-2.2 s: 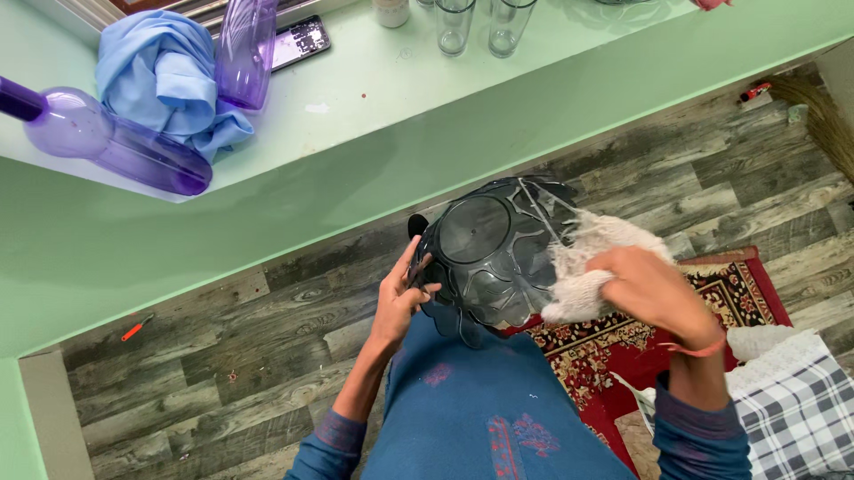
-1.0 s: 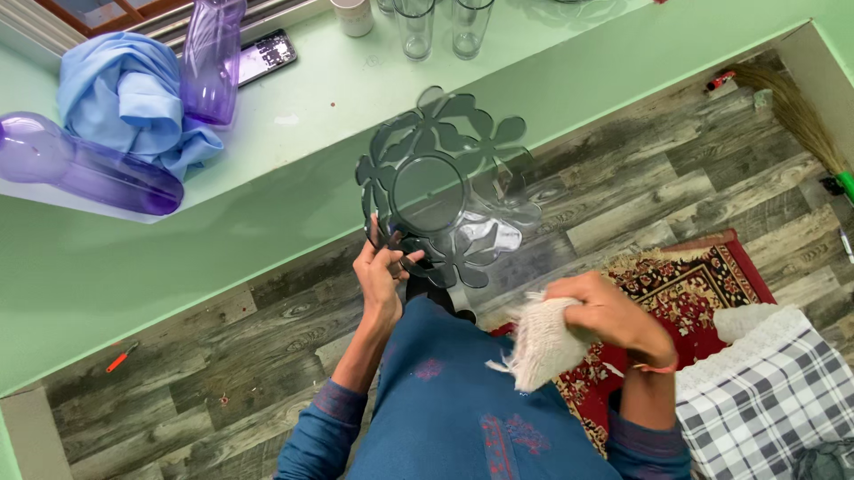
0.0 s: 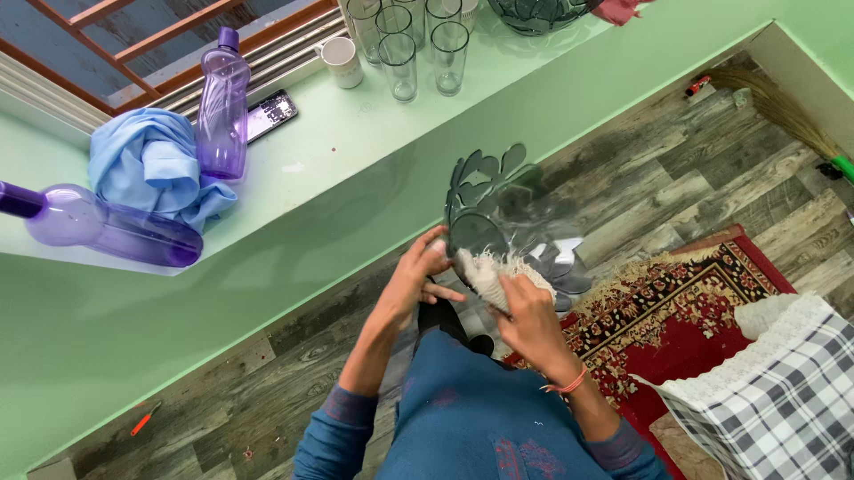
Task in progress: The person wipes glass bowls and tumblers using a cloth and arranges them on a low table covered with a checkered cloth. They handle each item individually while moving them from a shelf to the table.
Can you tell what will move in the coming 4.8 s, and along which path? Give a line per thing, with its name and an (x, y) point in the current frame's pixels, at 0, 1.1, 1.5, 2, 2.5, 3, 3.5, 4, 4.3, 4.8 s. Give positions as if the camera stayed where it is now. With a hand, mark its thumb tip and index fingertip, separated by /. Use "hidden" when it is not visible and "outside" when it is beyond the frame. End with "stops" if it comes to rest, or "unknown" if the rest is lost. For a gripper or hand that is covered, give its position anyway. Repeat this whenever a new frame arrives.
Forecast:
smoky glass flower bowl: (514, 233) (500, 251) (508, 241) (488, 252) (524, 314) (538, 336) (493, 200) (523, 247) (508, 203) (549, 184)
cream knitted cloth: (504, 277) (735, 272) (545, 259) (582, 282) (830, 275) outside (567, 307) (630, 235) (519, 274) (615, 341)
left hand: (436, 250)/(437, 233) (442, 229)/(439, 264) (471, 222)/(474, 258) (440, 223)/(445, 257) (499, 294)/(457, 298) (512, 296)/(466, 289) (385, 193)/(412, 210) (421, 213)/(442, 242) (420, 196)/(443, 228) (495, 142)/(500, 171)
right hand: (494, 313)/(492, 278) (725, 274)/(747, 254) (554, 317)/(520, 290) (611, 314)/(601, 283) outside outside (576, 333)/(574, 307) (619, 262)/(635, 248) (497, 318)/(490, 286) (626, 333)/(629, 327)

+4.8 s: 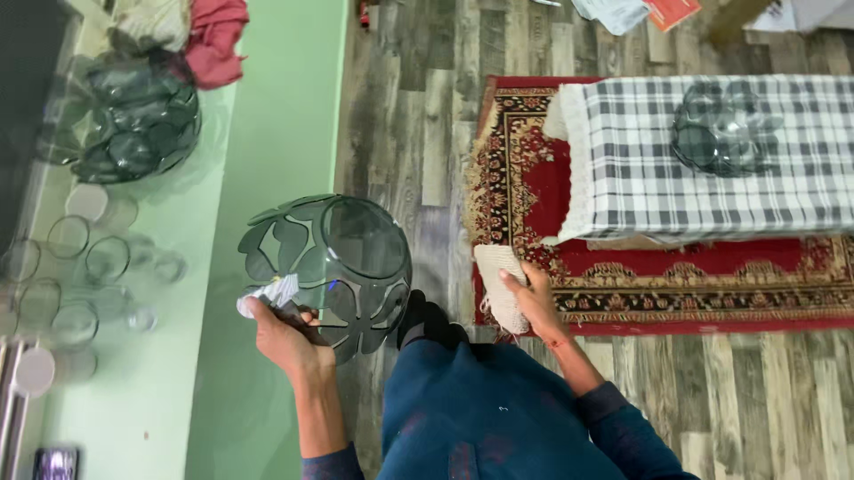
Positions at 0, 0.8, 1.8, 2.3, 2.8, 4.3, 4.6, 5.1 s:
smoky glass flower bowl: (328, 271) (557, 290) (796, 310) outside outside (853, 130) (853, 130) hidden
cream knitted cloth: (500, 287) (491, 403) (702, 386) (787, 360) outside outside outside (791, 301)
left hand: (250, 302)/(284, 309) (518, 346)/(524, 343) outside (816, 248)/(801, 227) (792, 190)/(788, 194) (807, 183)/(772, 195) (826, 214)/(786, 214) (792, 301)/(751, 294)
right hand: (499, 275)/(497, 266) (527, 369)/(507, 363) (739, 365)/(727, 365) (820, 338)/(806, 342) outside outside outside/(852, 189) (805, 303)/(757, 285)

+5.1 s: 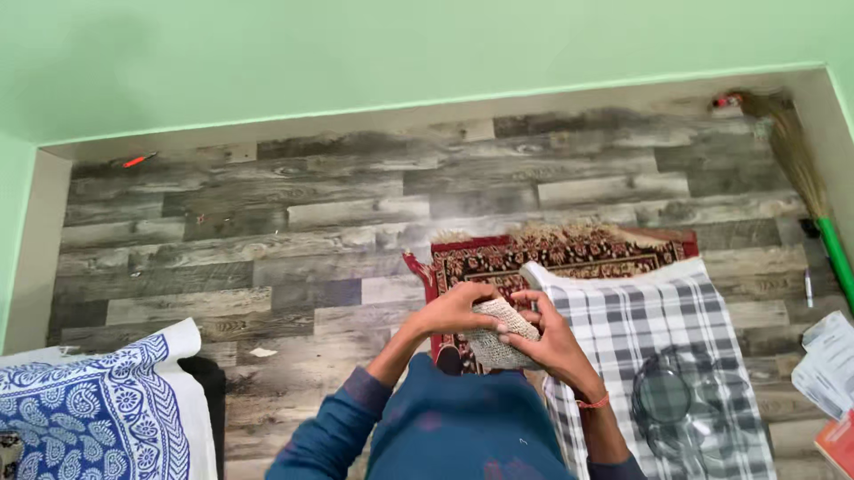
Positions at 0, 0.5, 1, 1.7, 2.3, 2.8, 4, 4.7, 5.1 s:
cream knitted cloth: (500, 335) (444, 139) (484, 18) outside outside outside outside outside outside
left hand: (501, 331)/(501, 309) (439, 110)/(435, 107) (448, 18)/(452, 24) outside outside outside outside outside outside
right hand: (501, 338)/(511, 303) (448, 151)/(446, 145) (496, 9)/(490, 18) outside outside outside outside outside outside

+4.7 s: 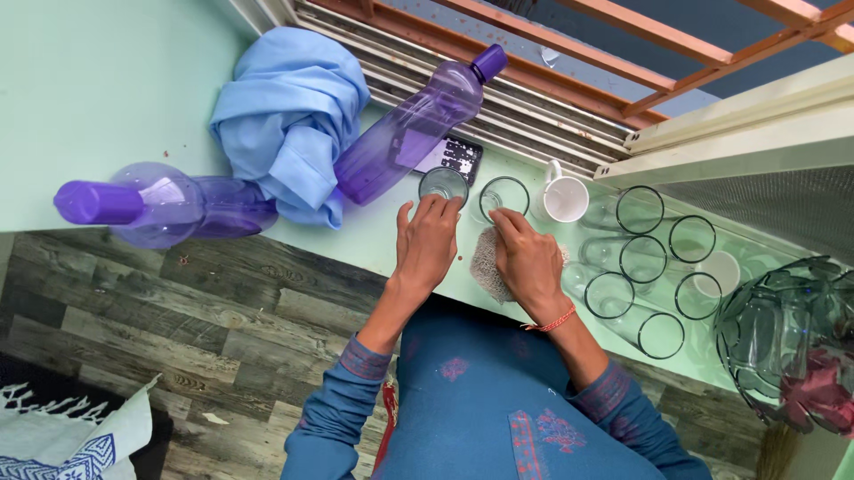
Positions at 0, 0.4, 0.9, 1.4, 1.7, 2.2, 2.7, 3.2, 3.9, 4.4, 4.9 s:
cream knitted cloth: (494, 264) (556, 359) outside (796, 443) (836, 451) outside (538, 373) (511, 337) (614, 406) (802, 460) outside
clear glass tumbler: (758, 334) (758, 334) (758, 334) (774, 351) (851, 421) (497, 313) (449, 263) (459, 248) (472, 244) stops
clear glass tumbler: (788, 340) (788, 340) (788, 340) (786, 335) (834, 365) (679, 400) (516, 284) (518, 258) (525, 257) stops
left hand: (455, 218)/(458, 199) (560, 259)/(564, 240) (788, 401)/(824, 357) (744, 351)/(795, 322) (795, 404)/outside (479, 314)/(483, 277) (440, 264)/(436, 236) (453, 246)/(440, 223) (589, 405)/(576, 324) (792, 466)/(785, 434) (730, 351)/(699, 324)
right hand: (501, 235)/(492, 212) (552, 329)/(554, 293) (837, 434)/(850, 418) (803, 365)/(808, 343) outside (749, 417)/(712, 366) (529, 294)/(528, 264) (525, 264)/(528, 242) (595, 385)/(617, 346) (797, 478)/(792, 427) outside

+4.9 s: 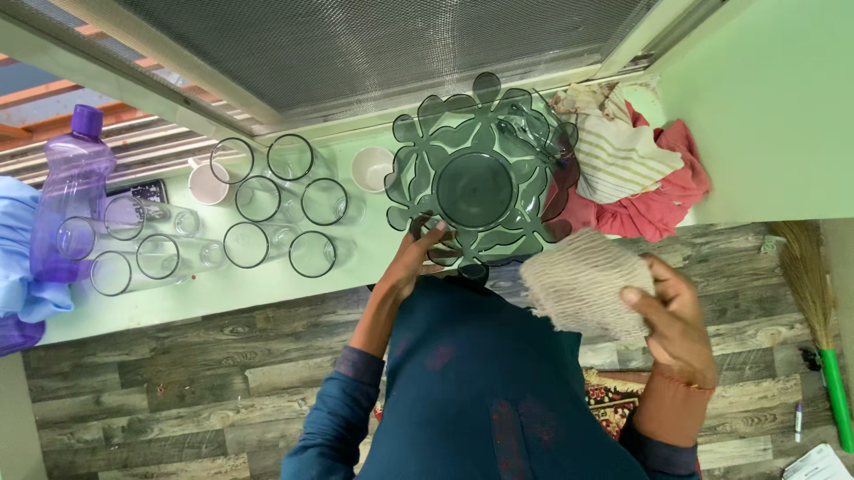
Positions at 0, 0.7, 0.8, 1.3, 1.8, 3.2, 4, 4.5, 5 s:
smoky glass flower bowl: (480, 180) (477, 212) (492, 216) (644, 263) (579, 276) (347, 405) (361, 352) (432, 415) (385, 392)
cream knitted cloth: (590, 284) (662, 221) (677, 213) (563, 253) (535, 348) hidden (583, 426) (374, 391) (523, 448)
left hand: (439, 226)/(433, 215) (436, 268)/(413, 218) (449, 267)/(428, 221) (547, 295)/(538, 214) (481, 271)/(474, 283) (299, 410)/(279, 346) (286, 372)/(301, 321) (330, 402)/(363, 344) (301, 395)/(324, 321)
right hand: (621, 292)/(616, 266) (687, 246)/(695, 195) (656, 239)/(690, 197) (544, 278)/(549, 254) (569, 372)/(549, 357) unknown

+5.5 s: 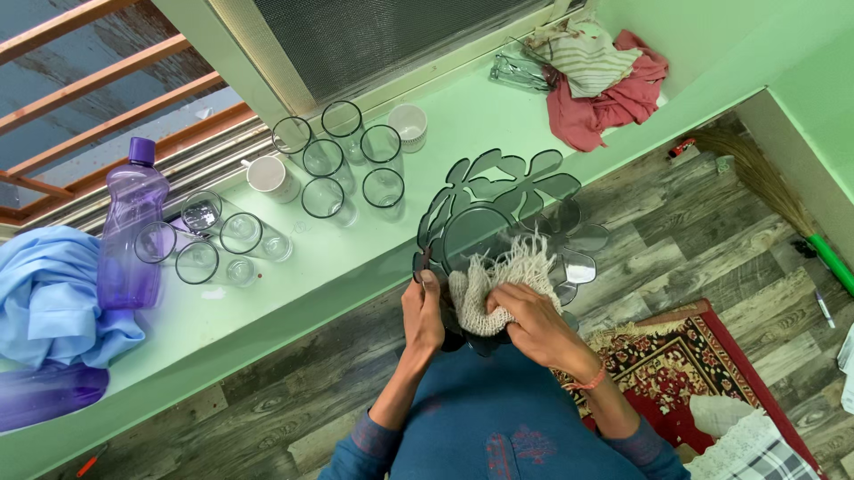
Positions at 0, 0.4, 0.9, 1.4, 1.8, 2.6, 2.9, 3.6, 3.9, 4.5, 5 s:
smoky glass flower bowl: (507, 247) (517, 243) (505, 334) (506, 319) (598, 470) outside outside outside outside outside outside
cream knitted cloth: (496, 287) (505, 297) (575, 338) (701, 349) outside outside outside outside outside outside outside
left hand: (428, 271)/(431, 254) (441, 255)/(449, 259) (416, 249)/(436, 252) (436, 271)/(422, 304) (622, 465)/(574, 457) outside outside outside outside outside outside
right hand: (516, 323)/(496, 306) (497, 338)/(489, 301) (587, 372)/(582, 314) (688, 343)/(699, 327) outside outside outside outside outside outside outside

